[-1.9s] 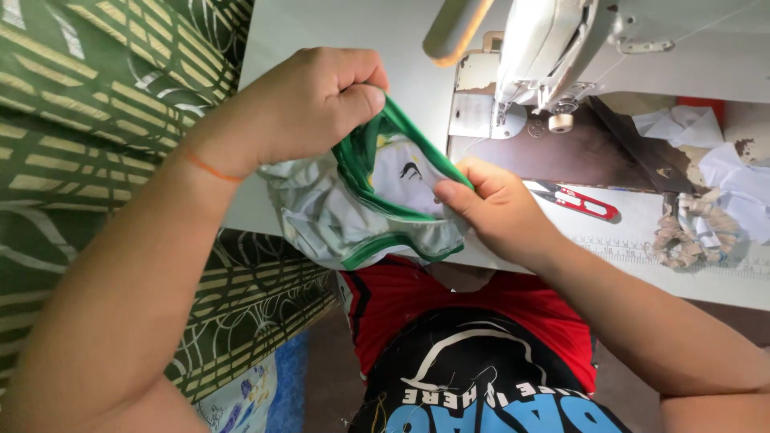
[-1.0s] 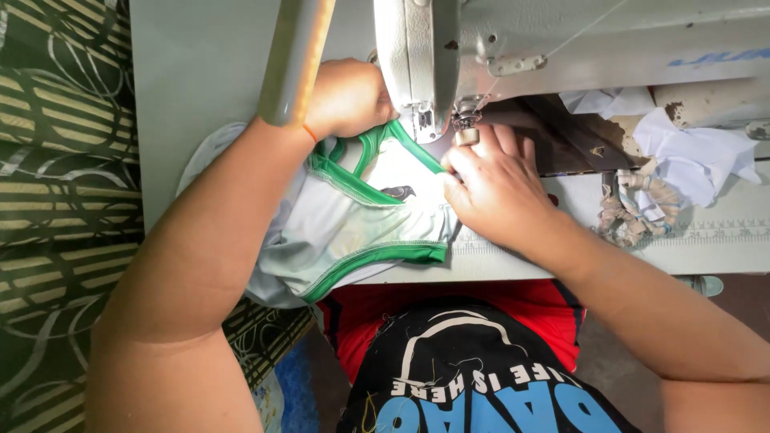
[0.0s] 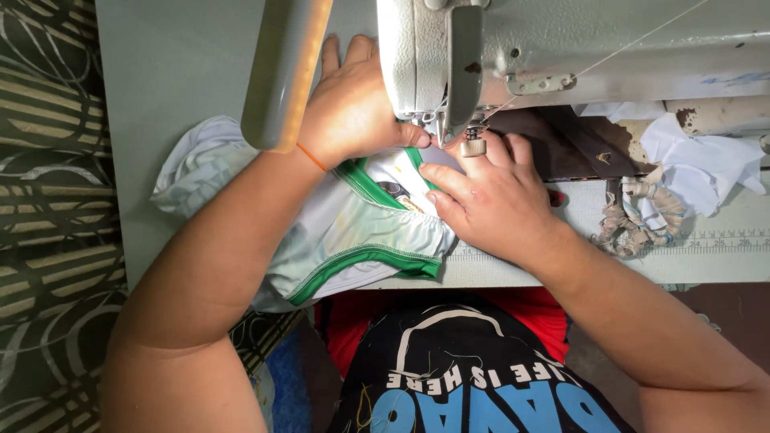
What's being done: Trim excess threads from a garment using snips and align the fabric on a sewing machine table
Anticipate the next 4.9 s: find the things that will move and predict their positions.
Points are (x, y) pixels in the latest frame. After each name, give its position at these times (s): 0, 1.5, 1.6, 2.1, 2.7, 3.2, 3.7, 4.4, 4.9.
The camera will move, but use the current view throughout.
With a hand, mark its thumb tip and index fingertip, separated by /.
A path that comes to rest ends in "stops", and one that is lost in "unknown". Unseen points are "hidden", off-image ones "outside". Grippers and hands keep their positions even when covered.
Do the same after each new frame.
white jersey with green trim: (331, 223) (296, 261) (294, 265) (293, 268) (300, 263) (324, 239) (329, 220) (338, 201) (339, 204)
left hand: (425, 145)/(419, 77) (316, 196)/(323, 189) (314, 197)/(317, 194) (314, 192)/(308, 209) (326, 195)/(335, 188) (367, 158)/(348, 159) (398, 131)/(393, 115) (406, 88)/(390, 81) (395, 74)/(383, 60)
right hand: (429, 194)/(426, 169) (365, 220)/(366, 187) (356, 212)/(359, 188) (362, 204)/(383, 177) (367, 200)/(390, 194) (391, 201)/(435, 206) (430, 176)/(434, 161) (434, 143)/(446, 145) (426, 143)/(438, 127)

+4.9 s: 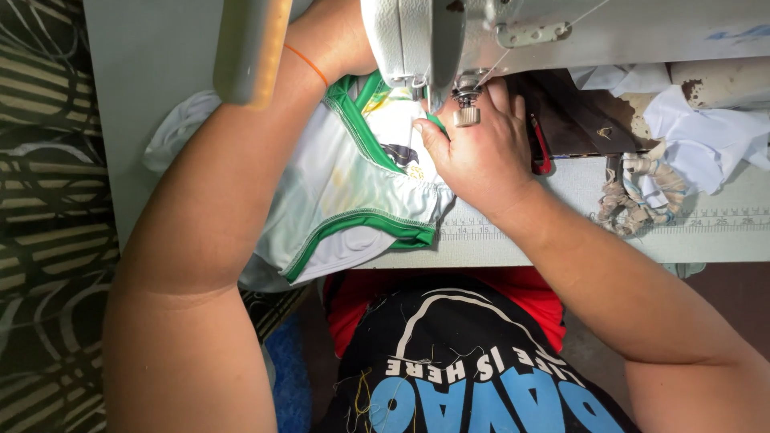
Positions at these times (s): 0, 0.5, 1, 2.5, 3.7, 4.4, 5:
white jersey with green trim: (331, 186) (282, 181) (296, 237) (302, 226) (277, 192) (270, 188) (265, 188)
left hand: (388, 50)/(375, 36) (421, 199)/(400, 185) (340, 172)/(278, 164) (429, 284)/(426, 303) (423, 190)/(409, 136) (414, 179)/(410, 125) (410, 179)/(389, 129)
right hand: (420, 124)/(432, 107) (427, 128)/(426, 115) (399, 166)/(368, 145) (447, 218)/(429, 196) (424, 238)/(417, 142) (415, 227)/(417, 131) (416, 224)/(421, 131)

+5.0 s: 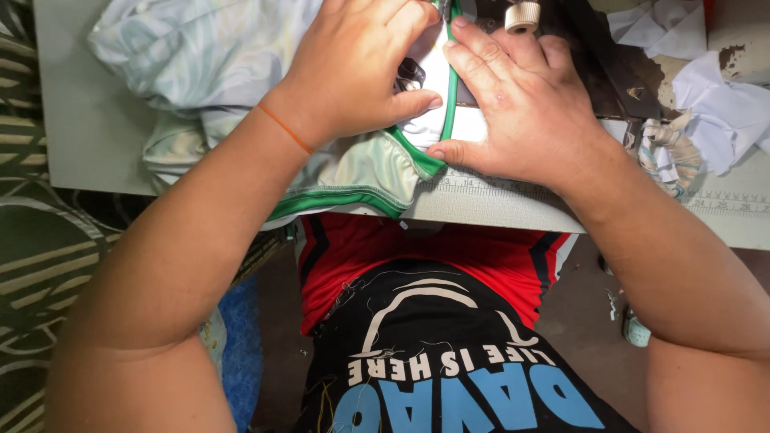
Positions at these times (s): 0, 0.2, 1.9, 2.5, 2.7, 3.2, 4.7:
white jersey with green trim: (259, 84) (256, 69) (240, 91) (226, 119) (209, 143) (286, 147) (255, 90)
left hand: (434, 103)/(422, 33) (440, 87)/outside (426, 69)/(398, 29) (383, 147)/(362, 143) (349, 126)/(359, 130) (438, 197)/(446, 201) (426, 129)/(433, 53)
right hand: (431, 159)/(455, 47) (437, 153)/(454, 45) (439, 147)/(450, 51) (430, 153)/(450, 81) (439, 144)/(460, 91) (445, 151)/(446, 107) (442, 166)/(451, 40)

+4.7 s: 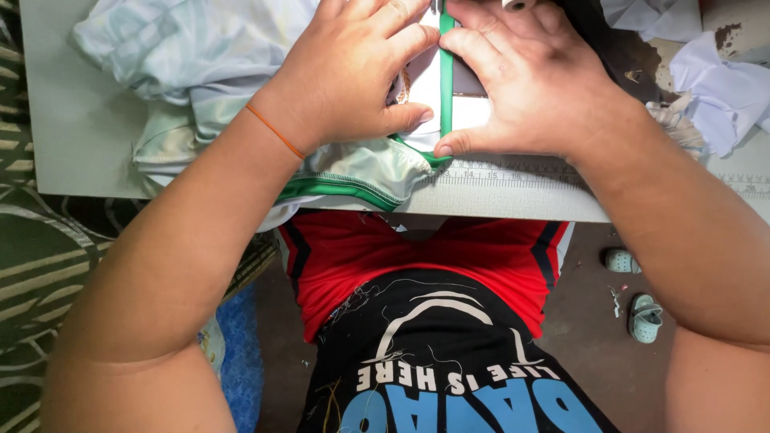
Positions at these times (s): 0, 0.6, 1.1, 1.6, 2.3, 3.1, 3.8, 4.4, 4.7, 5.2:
white jersey with green trim: (247, 84) (250, 86) (239, 91) (235, 97) (239, 86) (239, 87) (239, 88) (260, 84) (263, 83) (264, 92)
left hand: (424, 120)/(428, 40) (423, 106)/(424, 33) (419, 106)/(420, 39) (420, 105)/(414, 50) (415, 112)/(424, 66) (415, 112)/(421, 62) (410, 112)/(415, 66) (410, 116)/(420, 111) (403, 121)/(423, 118) (409, 147)/(422, 138)
right hand: (441, 157)/(446, 28) (443, 147)/(454, 28) (441, 147)/(449, 27) (439, 145)/(443, 26) (436, 154)/(445, 79) (435, 151)/(446, 78) (434, 149)/(442, 91) (439, 148)/(447, 112) (438, 150)/(445, 119) (439, 154)/(447, 131)

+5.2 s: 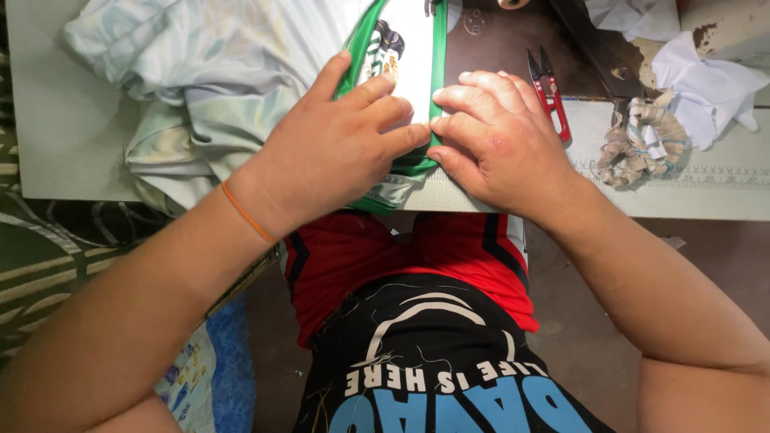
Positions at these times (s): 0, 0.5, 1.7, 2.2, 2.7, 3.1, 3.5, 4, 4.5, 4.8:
white jersey with green trim: (259, 90) (267, 105) (263, 110) (260, 87) (266, 96) (249, 105) (254, 112) (252, 113) (253, 109) (248, 100)
red thread snips: (549, 95) (549, 95) (549, 95) (549, 95) (552, 96) (525, 120) (425, 109) (428, 108) (446, 107) (529, 75)
left hand: (403, 143)/(416, 135) (415, 174)/(421, 157) (401, 174)/(413, 166) (397, 179)/(417, 162) (405, 178)/(420, 170) (401, 183)/(408, 172) (397, 176)/(402, 169) (401, 170)/(404, 163) stops
right hand: (432, 151)/(440, 129) (432, 157)/(441, 133) (426, 118)/(445, 118) (611, 121)/(635, 96) (551, 109)/(563, 105) (519, 129)/(521, 114) (441, 110)/(440, 98) (443, 107)/(431, 93) (447, 105)/(435, 94) (511, 90)/(514, 76)

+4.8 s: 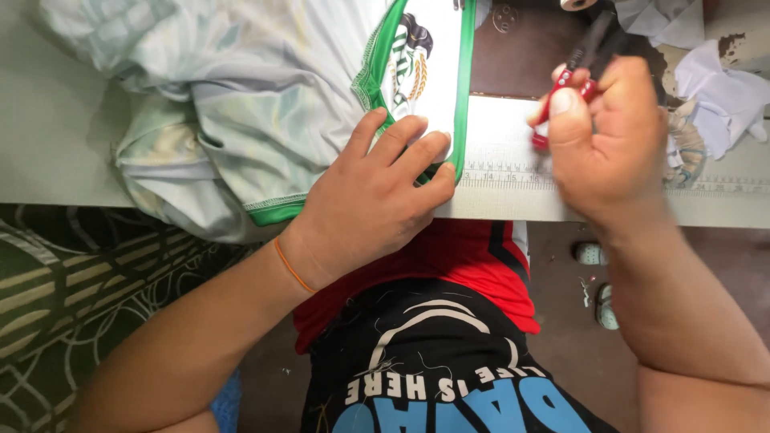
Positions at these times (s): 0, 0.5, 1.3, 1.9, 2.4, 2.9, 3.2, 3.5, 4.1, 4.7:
white jersey with green trim: (271, 102) (272, 93) (272, 85) (269, 77) (269, 74) (264, 83) (264, 79) (260, 78) (266, 69) (261, 74)
red thread snips: (570, 84) (601, 72) stops
left hand: (436, 185)/(443, 175) (436, 183)/(449, 175) (448, 144)/(452, 54) (455, 138)/(460, 64) (456, 139)/(449, 64) (451, 135)/(447, 61) (450, 133)/(443, 59) (449, 126)/(442, 56) (448, 122)/(433, 67) (447, 124)/(430, 67)
right hand: (552, 100)/(556, 85) (452, 145)/(465, 92) (450, 157)/(468, 96) (459, 154)/(472, 101) (459, 156)/(471, 99) (460, 151)/(470, 95) (458, 149)/(470, 95) (456, 143)/(471, 90) (454, 136)/(469, 102) (454, 137)/(471, 102)

